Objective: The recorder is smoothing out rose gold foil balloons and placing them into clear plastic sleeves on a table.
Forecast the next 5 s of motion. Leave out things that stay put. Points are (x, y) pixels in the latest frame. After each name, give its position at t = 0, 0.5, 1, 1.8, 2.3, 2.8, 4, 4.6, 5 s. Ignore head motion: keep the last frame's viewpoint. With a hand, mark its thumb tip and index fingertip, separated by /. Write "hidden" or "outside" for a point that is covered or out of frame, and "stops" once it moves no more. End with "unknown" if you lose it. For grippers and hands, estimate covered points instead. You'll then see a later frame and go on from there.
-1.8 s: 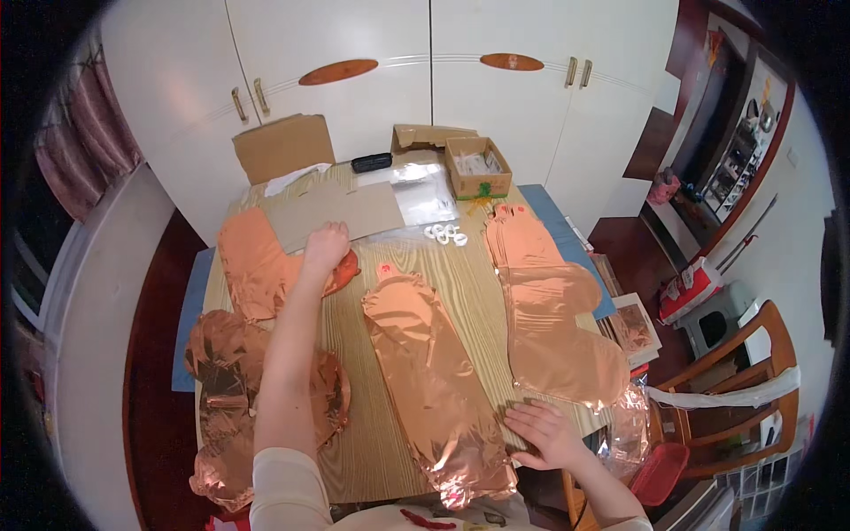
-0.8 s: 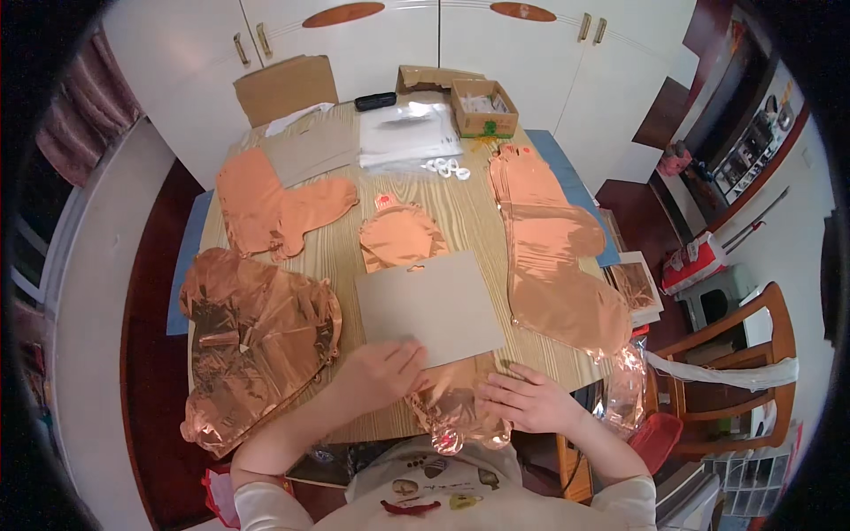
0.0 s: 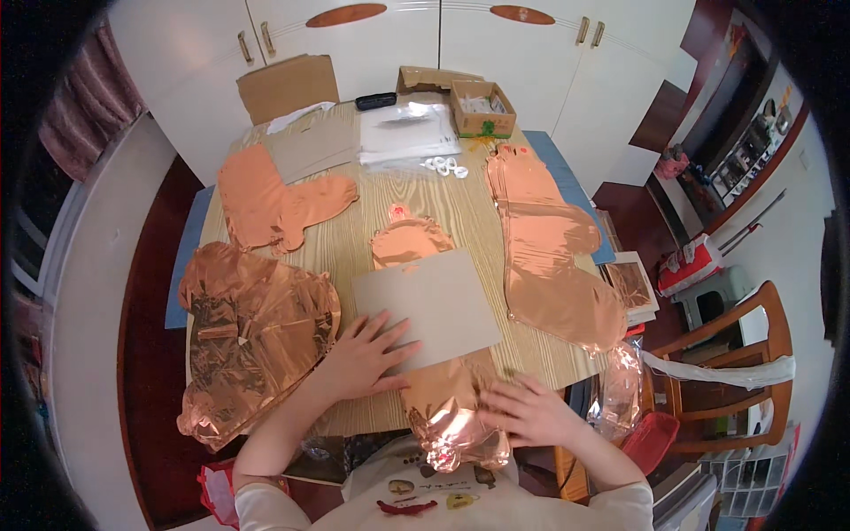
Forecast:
gray cardboard backing card with FALL print: (425, 311) (427, 310) (426, 311) (427, 307) (425, 306) (425, 309) (421, 337) stops
long rose gold foil balloon bundle: (442, 370) (446, 373) (445, 373) (443, 374) (431, 299) (429, 302) (421, 323) stops
left hand: (407, 385)/(416, 343) (406, 395)/(417, 343) (399, 434)/(402, 365) (400, 405)/(405, 362) (404, 355)/(390, 351) (402, 349)/(389, 349) (465, 440)/(457, 379) stops
right hand: (505, 440)/(480, 411) (501, 415)/(481, 345) (500, 410)/(480, 345) (487, 360)/(490, 350) (469, 333)/(482, 327) (463, 328)/(480, 317) (454, 349)/(473, 330) (454, 286)/(457, 275) (447, 357)/(442, 313)

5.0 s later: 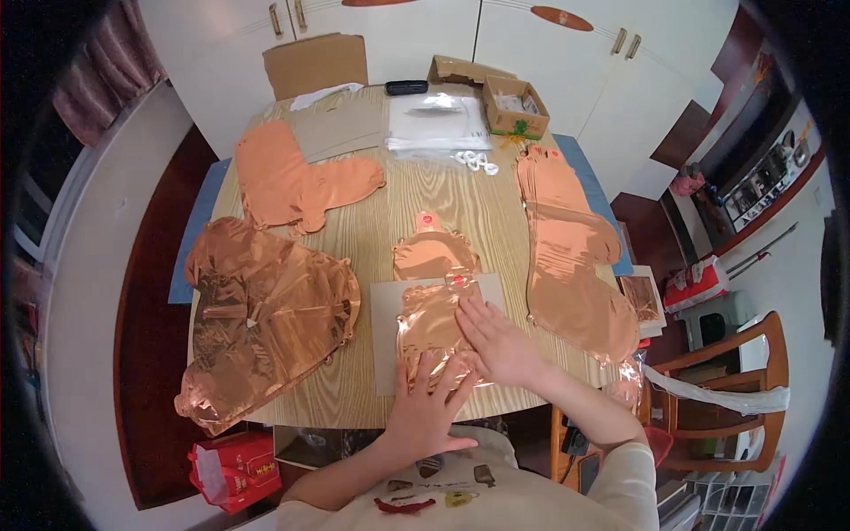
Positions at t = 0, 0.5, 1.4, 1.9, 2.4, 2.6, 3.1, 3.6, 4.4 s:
gray cardboard backing card with FALL print: (438, 333) (442, 334) (539, 235) (537, 246) stops
left hand: (474, 442)/(472, 377) (473, 442)/(471, 376) (475, 441)/(473, 375) (473, 441)/(470, 377) (476, 442)/(468, 375) (478, 437)/(459, 368) (478, 427)/(462, 357) stops
right hand: (463, 357)/(462, 311) (469, 284)/(480, 250) (593, 208)/(594, 202) (485, 292)/(478, 263) (463, 336)/(464, 300) (464, 336)/(466, 300) (463, 335)/(469, 301) (407, 284)/(421, 277) (395, 331)/(391, 261)

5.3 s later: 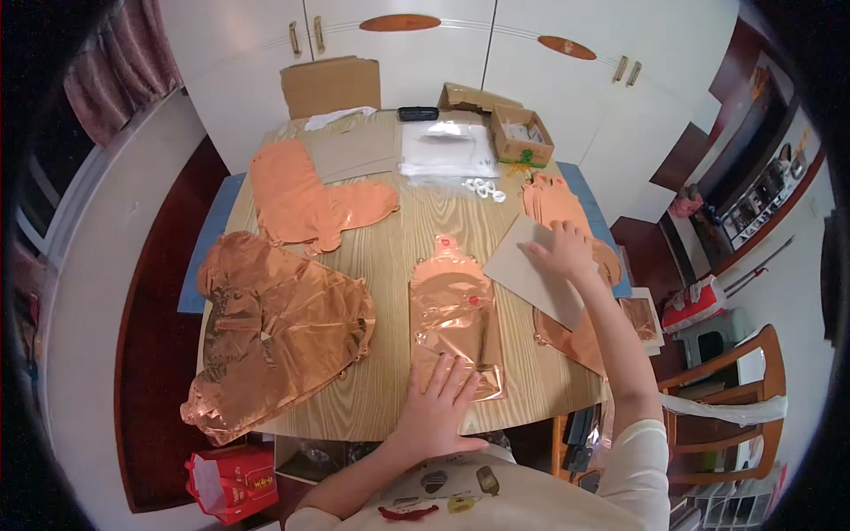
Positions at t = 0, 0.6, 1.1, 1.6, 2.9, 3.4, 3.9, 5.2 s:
gray cardboard backing card with FALL print: (538, 268) (546, 262) (454, 397) (454, 392) (459, 375) (461, 376) (458, 377) (452, 389)
long rose gold foil balloon bundle: (454, 328) (465, 318) (465, 318) (455, 306) (453, 290) (458, 341) (459, 350) (472, 350)
left hand: (483, 442)/(474, 376) (476, 434)/(455, 374) (475, 433)/(466, 386) (478, 425)/(462, 379) (489, 403)/(480, 355) (486, 405)/(478, 360) (459, 408)/(448, 380) (460, 382)/(463, 333)
right hand: (529, 244)/(555, 225) (583, 204)/(577, 213) (442, 345)/(452, 333) (484, 310)/(485, 282) (473, 294)/(472, 276) (492, 339)/(487, 331) (489, 355)/(486, 348) (480, 436)/(474, 409)

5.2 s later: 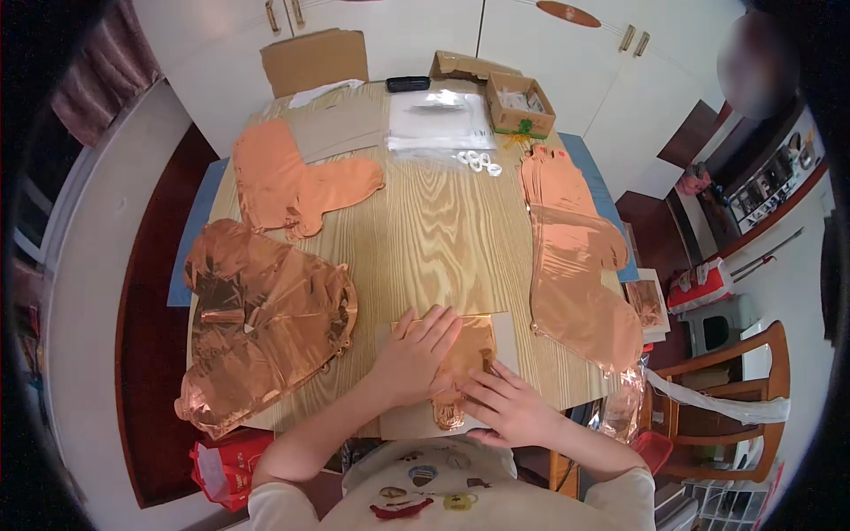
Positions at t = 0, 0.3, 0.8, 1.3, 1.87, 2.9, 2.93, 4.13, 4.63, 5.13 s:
long rose gold foil balloon bundle: (452, 356) (449, 358) (444, 360) stops
left hand: (451, 372)/(454, 320) (450, 388)/(456, 337) (447, 387)/(445, 329) (423, 381)/(402, 322) (440, 358)/(449, 318) (435, 348)/(449, 315) (436, 348)/(449, 315) (444, 378)/(465, 350) (440, 382)/(462, 366) (423, 407)/(450, 374)
right hand: (472, 431)/(465, 403) (472, 433)/(466, 403) (463, 352)/(459, 318) (463, 360)/(469, 314) (457, 389)/(460, 342) (452, 387)/(446, 368) (452, 386)/(446, 367) (456, 440)/(460, 386) (465, 357)/(458, 323) (461, 373)/(465, 315)

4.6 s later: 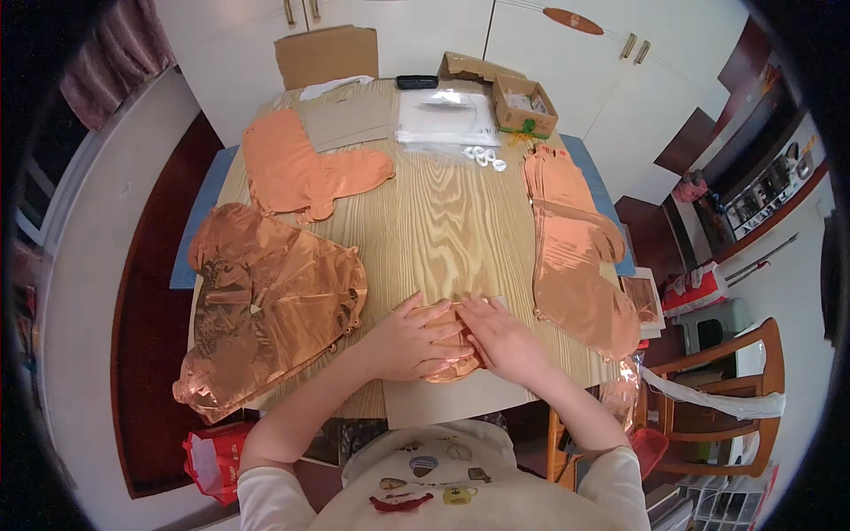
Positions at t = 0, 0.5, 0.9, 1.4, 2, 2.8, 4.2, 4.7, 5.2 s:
gray cardboard backing card with FALL print: (450, 364) (450, 364) (450, 364) (450, 364) (501, 414) (524, 260) (448, 354) (437, 350) (435, 349)
long rose gold foil balloon bundle: (449, 342) (444, 343) (441, 341) (451, 335) (450, 345) (432, 385) (366, 355) (425, 352) (426, 351)
left hand: (445, 366)/(467, 351) (428, 391)/(455, 358) (420, 383)/(430, 341) (443, 343)/(439, 296) (443, 349)/(454, 313) (426, 422)/(441, 387) (338, 362)/(354, 353) (398, 352)/(412, 344) (390, 358)/(393, 336)
right hand: (471, 341)/(464, 307) (465, 357)/(470, 302) (462, 358)/(468, 301) (463, 354)/(475, 299) (537, 439)/(523, 432) (573, 254)/(569, 244) (467, 356)/(461, 332) (471, 341)/(466, 301) (456, 365)/(450, 303)

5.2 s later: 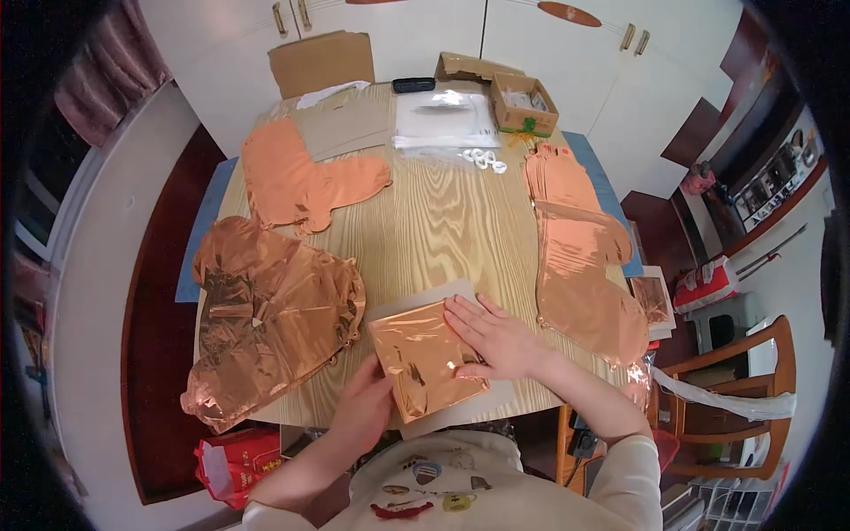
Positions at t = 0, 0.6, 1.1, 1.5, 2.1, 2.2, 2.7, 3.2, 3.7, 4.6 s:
gray cardboard backing card with FALL print: (436, 358) (434, 358) (437, 369) (442, 409) (397, 388) (382, 380) (373, 363) (402, 388) (420, 408) (417, 392)
long rose gold foil balloon bundle: (428, 361) (425, 358) (428, 372) (433, 412) (391, 398) (377, 391) (366, 372) (394, 394) (411, 413) (415, 400)
clear plastic sleeve: hidden hidden hidden hidden (447, 126) (440, 127) (441, 109) (461, 265) (466, 298) (463, 331)
left hand: (391, 369)/(394, 346) (434, 410)/(418, 335) (404, 439)/(389, 401) (419, 438)/(426, 439) (384, 432)/(373, 406) (373, 426)/(367, 412) (366, 411)/(362, 411) (376, 428)/(379, 419) (395, 437)/(404, 439) (411, 429)/(421, 431)
right hand: (458, 375)/(451, 311) (472, 393)/(452, 311) (492, 408)/(452, 324) (494, 439)/(446, 365) (445, 135)/(448, 117) (441, 134)/(447, 118) (448, 108)/(453, 111) (457, 299)/(458, 278) (458, 329)/(464, 320) (454, 367)/(451, 353)

